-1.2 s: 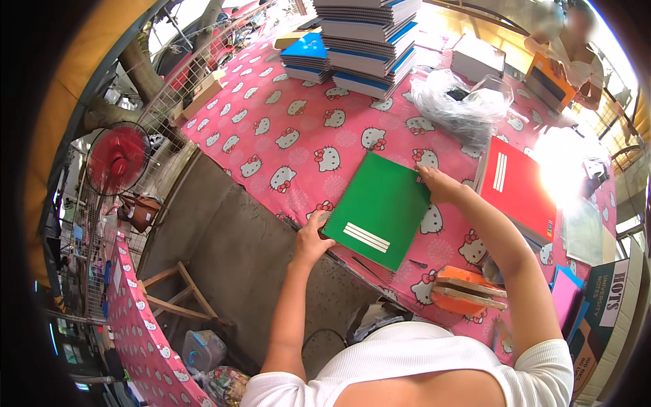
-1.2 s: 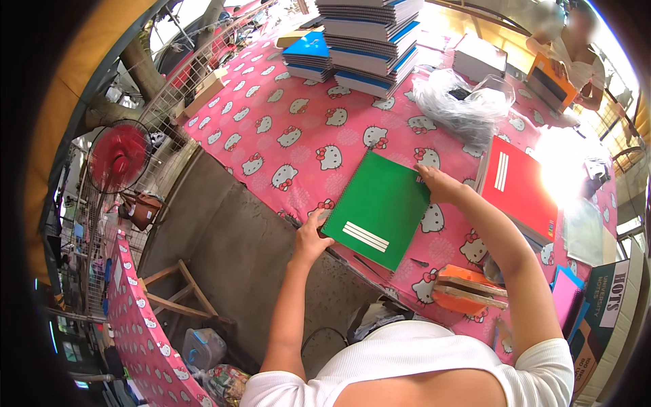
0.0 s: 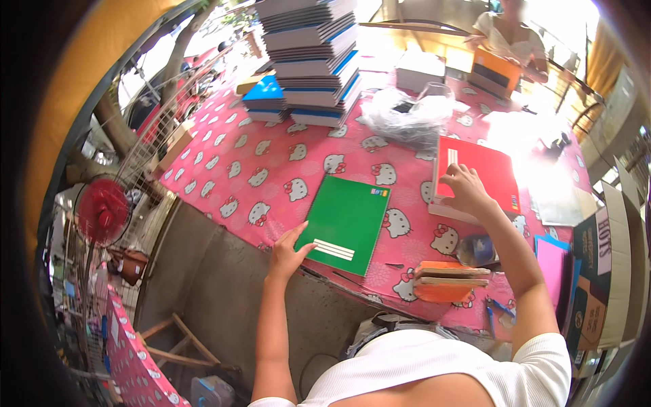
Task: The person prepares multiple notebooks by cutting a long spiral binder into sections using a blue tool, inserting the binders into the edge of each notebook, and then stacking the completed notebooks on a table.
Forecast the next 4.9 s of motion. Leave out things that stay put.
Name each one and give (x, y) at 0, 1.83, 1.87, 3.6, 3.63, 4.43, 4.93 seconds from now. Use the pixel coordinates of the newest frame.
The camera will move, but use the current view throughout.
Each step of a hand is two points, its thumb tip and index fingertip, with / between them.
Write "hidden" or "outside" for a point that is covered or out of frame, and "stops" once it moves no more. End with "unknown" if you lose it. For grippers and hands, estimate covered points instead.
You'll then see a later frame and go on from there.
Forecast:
red notebook: (476, 175) (469, 244) (472, 245) (454, 270) (453, 269) (451, 265) (447, 266)
black spiral coil: hidden hidden hidden (561, 261) (562, 260) (545, 285) (544, 301)
left hand: (313, 246)/(304, 223) (460, 255)/(458, 240) (457, 257)/(454, 244) (512, 279)/(515, 270) (512, 279)/(516, 270) (512, 281)/(516, 273) (503, 281)/(503, 272)
right hand: (446, 202)/(441, 182) (499, 281)/(503, 260) (499, 283)/(503, 263) (557, 269)/(561, 269) (559, 269)/(562, 269) (526, 286)/(527, 277) (520, 287)/(527, 275)

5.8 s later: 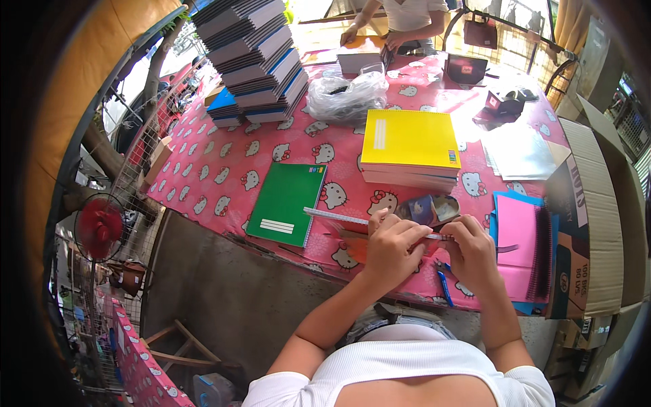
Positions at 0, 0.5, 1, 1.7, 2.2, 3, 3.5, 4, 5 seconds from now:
red notebook: (368, 228) (374, 229) (384, 225) (381, 228) (385, 230) (382, 228) (380, 228) (402, 221) (303, 186)
small blue shoe: (428, 210) (422, 204) (438, 209) (414, 196) (418, 178) (365, 178) (428, 212) (433, 221) (433, 221)
blue-handled pliers: (444, 280) (444, 280) (444, 280) (444, 280) (444, 280) (444, 280) (444, 280) (442, 290) (456, 273)
black spiral coil: (473, 244) (469, 247) (459, 237) (445, 233) (413, 220) (391, 217) (384, 215) (408, 206) (290, 170)
left hand: (419, 242)/(427, 232) (420, 243)/(413, 229) (419, 239)/(408, 217) (386, 229)/(369, 212) (364, 220)/(342, 204) (326, 214)/(320, 197) (324, 207)/(322, 200) (358, 208)/(347, 198) (183, 164)/(187, 156)
right hand: (440, 241)/(444, 228) (442, 220)/(443, 201) (452, 230)/(444, 195) (425, 221)/(415, 191) (400, 209)/(387, 183) (378, 198)/(366, 175) (442, 248)/(451, 230) (433, 295)/(447, 279) (455, 274)/(469, 262)

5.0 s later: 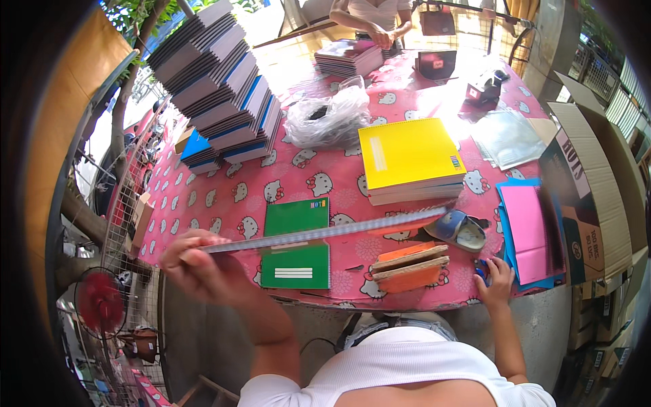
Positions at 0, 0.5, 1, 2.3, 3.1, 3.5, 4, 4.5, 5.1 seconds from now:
red notebook: (331, 234) (301, 237) stops
yellow notebook: (410, 153) (410, 153) (410, 149) (417, 242) (396, 259) (398, 265) stops
black spiral coil: hidden hidden hidden hidden (536, 193) (539, 202) (490, 251) (489, 248) (481, 258)
left hand: (198, 254)/(195, 239) (325, 202)/(314, 187) (344, 199)/(342, 200) (371, 256)/(346, 234) (457, 250)/(455, 244) (458, 255)/(454, 247) (463, 256)/(455, 250) (464, 258)/(455, 252) (455, 262)/(454, 254)
right hand: (481, 272)/(491, 258) (379, 191)/(371, 185) (380, 185)/(369, 183) (448, 251)/(445, 248) (534, 203)/(540, 200) (538, 206)/(542, 205) (492, 253)/(491, 241) (483, 254)/(487, 246) (475, 260)/(477, 251)

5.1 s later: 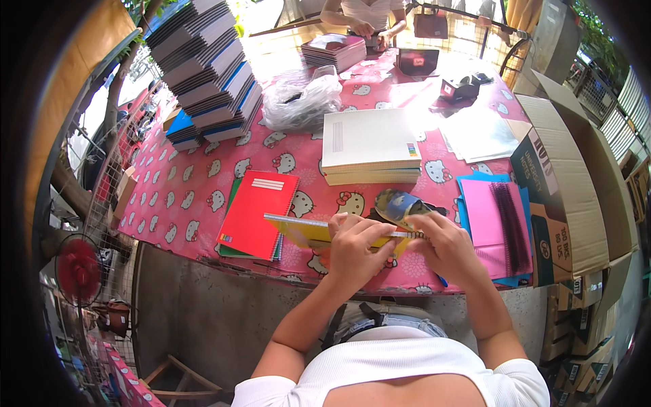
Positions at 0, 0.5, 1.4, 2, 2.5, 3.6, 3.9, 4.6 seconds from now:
yellow notebook: (331, 233) (332, 242) (341, 236) (348, 234) (352, 237) (345, 235) (350, 225) (393, 220)
small blue shoe: (402, 208) (403, 207) (404, 205) (371, 199) (376, 181) (385, 199) stops
blue-handled pliers: (441, 279) (441, 279) (441, 279) (441, 279) (441, 279) (443, 264) (443, 260) (355, 248)
black spiral coil: (419, 235) (431, 252) (425, 235) (413, 225) (387, 232) (355, 225) (353, 207) (404, 206)
left hand: (394, 239)/(392, 229) (393, 255)/(386, 239) (382, 239)/(371, 219) (346, 234)/(328, 219) (326, 228)/(303, 214) (283, 216)/(283, 209) (299, 207)/(294, 199) (354, 218)/(345, 215)
right hand: (413, 237)/(415, 227) (418, 222)/(424, 211) (419, 216)/(410, 195) (393, 221)/(380, 200) (365, 213)/(350, 191) (425, 246)/(435, 217) (445, 273)/(459, 258) (402, 273)/(387, 263)

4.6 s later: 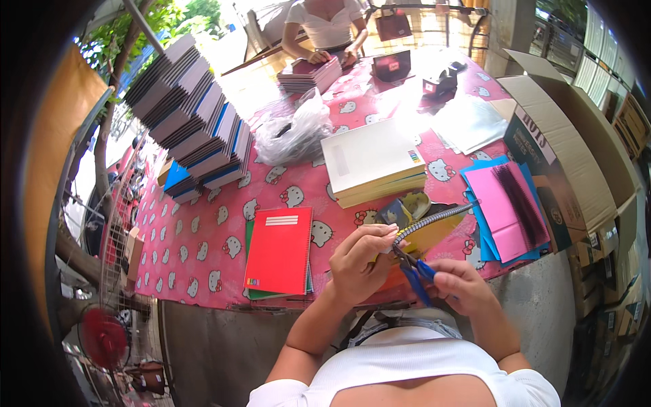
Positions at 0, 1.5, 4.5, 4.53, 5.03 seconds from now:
yellow notebook: (425, 232) (280, 254) stops
white notebook: (371, 155) (371, 155) (372, 255) stops
blue-handled pliers: (415, 271) hidden (462, 258) stops
black spiral coil: (432, 217) (248, 257) stops
left hand: (389, 238)/(381, 238) (233, 301)/(250, 294) (434, 239)/(431, 231) stops
right hand: (442, 277)/(425, 271) (291, 185)/(293, 200) (462, 236)/(461, 220) (462, 234)/(461, 219) (455, 236)/(453, 224)

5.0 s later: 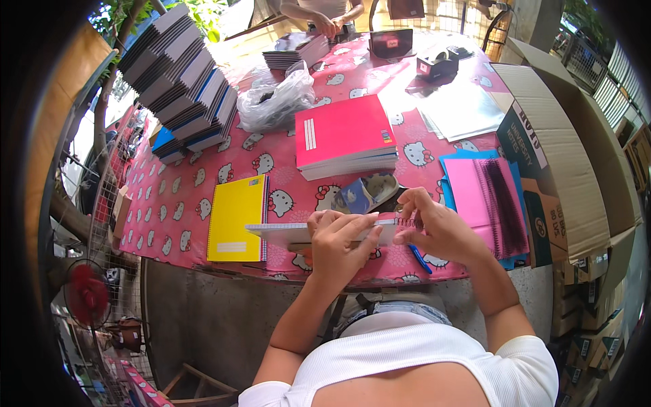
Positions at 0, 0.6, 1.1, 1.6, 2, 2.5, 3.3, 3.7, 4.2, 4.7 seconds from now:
white notebook: (313, 233) (318, 241) (315, 236) (320, 234) (329, 233) (337, 236) (350, 231) (344, 231) (347, 227) (339, 230)
small blue shoe: (365, 193) (364, 196) (421, 206) (401, 208) (401, 207) (362, 207) (322, 203) (305, 185) (339, 196) (352, 195)
blue-handled pliers: (419, 256) (419, 256) (419, 256) (419, 256) (419, 256) (419, 256) (419, 256) (419, 256) (419, 256) (445, 246)
black spiral coil: (422, 221) (428, 237) (410, 237) (406, 236) (404, 239) (392, 236) (376, 225) (359, 221) (337, 215) (331, 218)
left hand: (378, 229)/(373, 216) (379, 249)/(372, 237) (380, 239)/(362, 235) (380, 241)/(363, 223) (366, 240)/(347, 229) (344, 240)/(324, 229) (311, 229)/(286, 220) (292, 229)/(272, 217) (275, 229)/(268, 216) (276, 221)/(270, 218)
right hand: (404, 226)/(403, 212) (395, 204)/(384, 183) (414, 212)/(408, 190) (424, 217)/(407, 190) (410, 213)/(398, 192) (395, 219)/(379, 197) (348, 214)/(330, 193) (335, 214)/(315, 189) (383, 200)/(376, 175) (442, 257)/(452, 238)

